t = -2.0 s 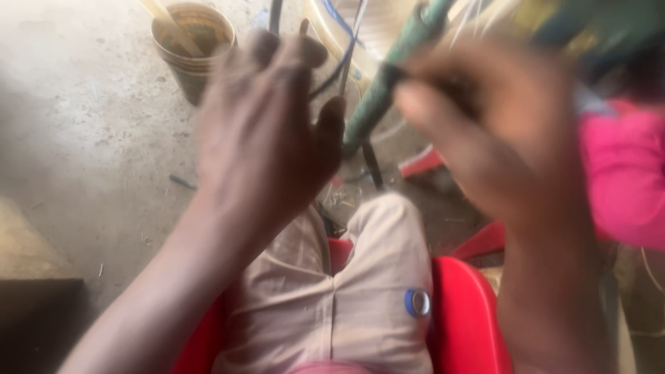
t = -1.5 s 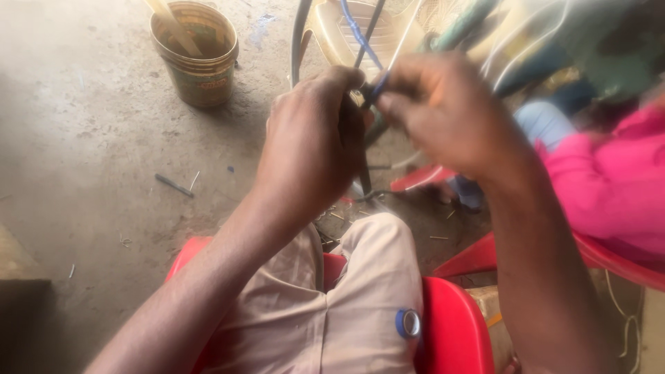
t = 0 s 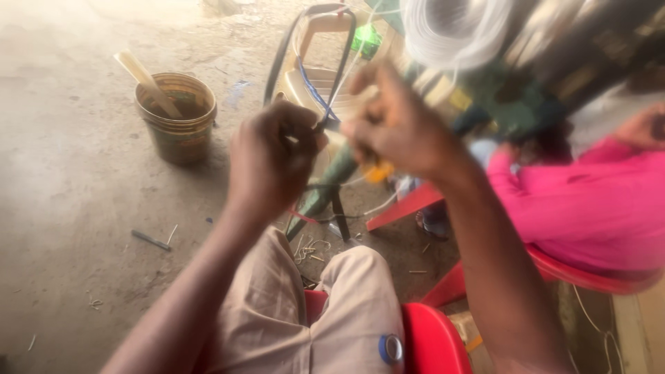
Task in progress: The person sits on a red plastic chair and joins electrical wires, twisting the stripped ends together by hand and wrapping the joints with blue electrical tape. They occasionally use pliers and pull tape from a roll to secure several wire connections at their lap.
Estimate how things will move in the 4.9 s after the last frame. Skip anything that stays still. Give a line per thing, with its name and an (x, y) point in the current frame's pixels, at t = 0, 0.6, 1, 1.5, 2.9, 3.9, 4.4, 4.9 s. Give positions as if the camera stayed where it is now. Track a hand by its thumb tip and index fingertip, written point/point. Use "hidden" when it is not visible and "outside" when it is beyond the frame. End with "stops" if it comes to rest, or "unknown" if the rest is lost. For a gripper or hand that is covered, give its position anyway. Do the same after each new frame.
grey cable with spliced coloured and white wires: (306, 130) (301, 118) (310, 126) (303, 128) (247, 187) hidden hidden hidden
roll of blue electrical tape: (391, 348) (391, 348) (391, 348) (391, 348) (391, 348) (391, 348) (391, 348) (370, 356)
orange tape backing strip: (379, 171) (316, 77) (370, 142) (289, 87) hidden outside outside outside
left hand: (313, 133)/(312, 131) (319, 125)/(318, 118) (321, 130)/(327, 124) (319, 121)/(318, 113) (283, 110)/(290, 120) unknown
right hand: (350, 125)/(354, 90) (398, 62)/(405, 30) (356, 113)/(362, 71) (383, 35)/(399, 11) (304, 108)/(304, 111) outside outside (372, 372)/(380, 347)

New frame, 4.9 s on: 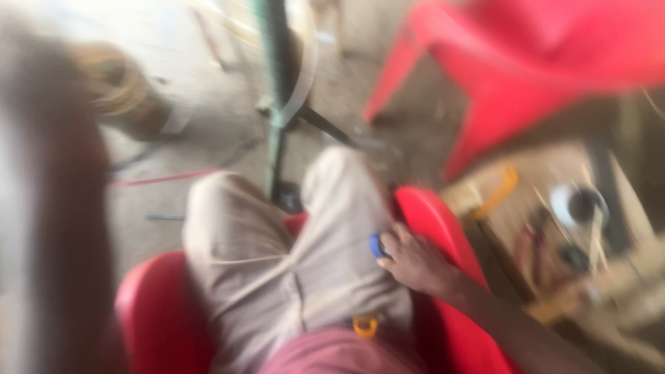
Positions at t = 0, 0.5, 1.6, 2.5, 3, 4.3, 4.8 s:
grey cable with spliced coloured and white wires: hidden (83, 129) (208, 167) (299, 177) (285, 183) (166, 157) (184, 161)
roll of blue electrical tape: (379, 245) (357, 123) (394, 7) (420, 88) (403, 75) (276, 148) (287, 168)
left hand: outside/(25, 45) (64, 101)/(54, 76) (248, 186)/(220, 118) (304, 187)/(284, 136) (341, 196)/(333, 160) (219, 171)/(243, 126) (256, 176)/(273, 151)
right hand: (379, 261)/(383, 236) (347, 161)/(332, 145) (417, 47)/(361, 30) (418, 103)/(400, 88) (403, 81)/(383, 71) (259, 177)/(268, 97) (276, 194)/(276, 110)

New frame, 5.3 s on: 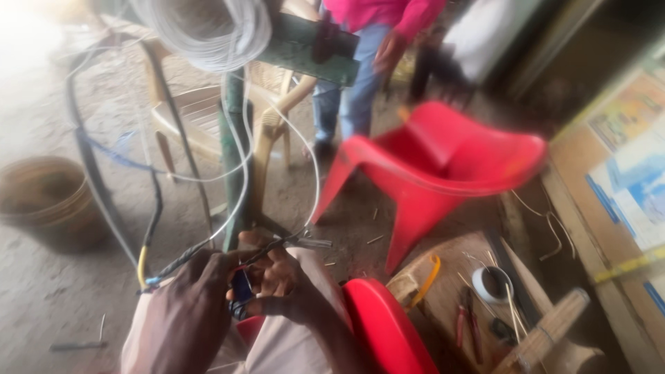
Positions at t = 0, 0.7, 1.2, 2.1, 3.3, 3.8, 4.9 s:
grey cable with spliced coloured and white wires: (148, 286) (175, 276) (171, 278) (154, 289) (111, 291) (112, 291) (91, 289)
roll of blue electrical tape: (241, 291) (246, 252) (235, 251) hidden (236, 274) (240, 285) (232, 289)
left hand: (225, 285)/(239, 254) (234, 285)/(249, 262) (222, 282)/(238, 261) (220, 290)/(228, 273) (189, 281)/(201, 270) (194, 267)/(205, 261) (195, 271)/(199, 270)
right hand: (257, 303)/(252, 238) (273, 268)/(279, 216) (301, 272)/(278, 235) (252, 269)/(261, 227) (246, 284)/(245, 239) (239, 279)/(246, 229) (236, 259)/(242, 227)

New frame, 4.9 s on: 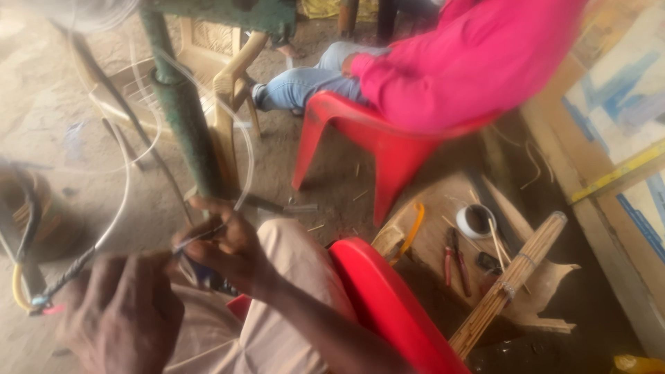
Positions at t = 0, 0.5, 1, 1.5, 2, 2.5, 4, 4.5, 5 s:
grey cable with spliced coloured and white wires: (37, 304) (79, 285) (32, 304) (28, 306) (16, 309) outside outside outside outside
roll of blue electrical tape: (203, 273) (201, 235) (206, 254) (201, 252) (204, 241) (198, 268) (174, 253) (219, 246) (200, 246)
left hand: (157, 263)/(162, 261) (192, 261)/(184, 261) (169, 259)/(174, 248) (167, 255)/(163, 254) (166, 260)/(174, 247) (157, 254)/(165, 250) (167, 261)/(164, 266) (175, 251)/(180, 249) (184, 257)/(178, 271)
right hand: (199, 243)/(202, 208) (213, 221)/(218, 190) (232, 262)/(214, 220) (220, 257)/(211, 215) (208, 261)/(209, 204) (188, 242)/(192, 202) (198, 272)/(201, 224) (210, 262)/(203, 194) (220, 245)/(207, 192)

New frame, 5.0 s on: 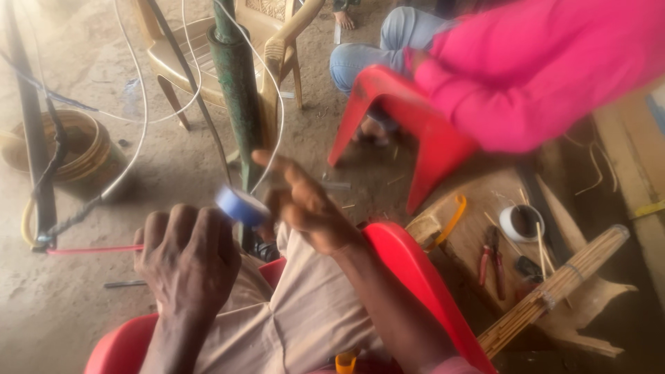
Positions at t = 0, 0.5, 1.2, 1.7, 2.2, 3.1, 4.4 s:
grey cable with spliced coloured and white wires: (42, 244) (38, 246) (116, 248) (136, 247) (144, 234) (60, 221) (206, 219)
roll of blue electrical tape: (243, 207) (259, 206) (218, 214) (213, 204) (229, 195) (264, 176) (345, 101)
left hand: (228, 215)/(221, 228) (230, 210)/(226, 210) (199, 222)/(201, 213) (220, 224)/(221, 220) (203, 217)/(215, 200) (104, 210)/(48, 174) (211, 234)/(199, 188)
right hand: (263, 208)/(254, 154) (256, 208)/(256, 151) (251, 222)/(234, 184) (236, 216)/(228, 177) (310, 128)/(317, 106) (276, 196)/(254, 171) (366, 92)/(345, 106)

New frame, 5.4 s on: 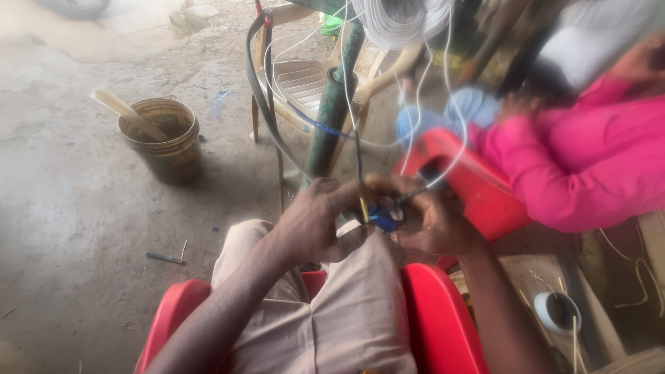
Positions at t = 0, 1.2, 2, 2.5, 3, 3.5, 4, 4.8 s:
grey cable with spliced coloured and white wires: (369, 218) (406, 218) (412, 212) (404, 202) (400, 198) (389, 217) (393, 222) (403, 201)
roll of blue electrical tape: (388, 215) (429, 234) (429, 216) (422, 196) (421, 194) (398, 249) (407, 275) (410, 209)
left hand: (372, 225)/(374, 201) (404, 222)/(408, 207) (424, 234)/(414, 210) (419, 225)/(421, 213) (412, 182)/(393, 205) (411, 255)/(404, 234) (423, 267)/(404, 231) (407, 196)/(414, 184)
right hand: (396, 238)/(375, 186) (434, 262)/(437, 176) (430, 229)/(450, 160) (450, 226)/(438, 179) (421, 211)/(434, 190) (415, 216)/(420, 193) (422, 216)/(425, 205) (418, 209)/(415, 173)

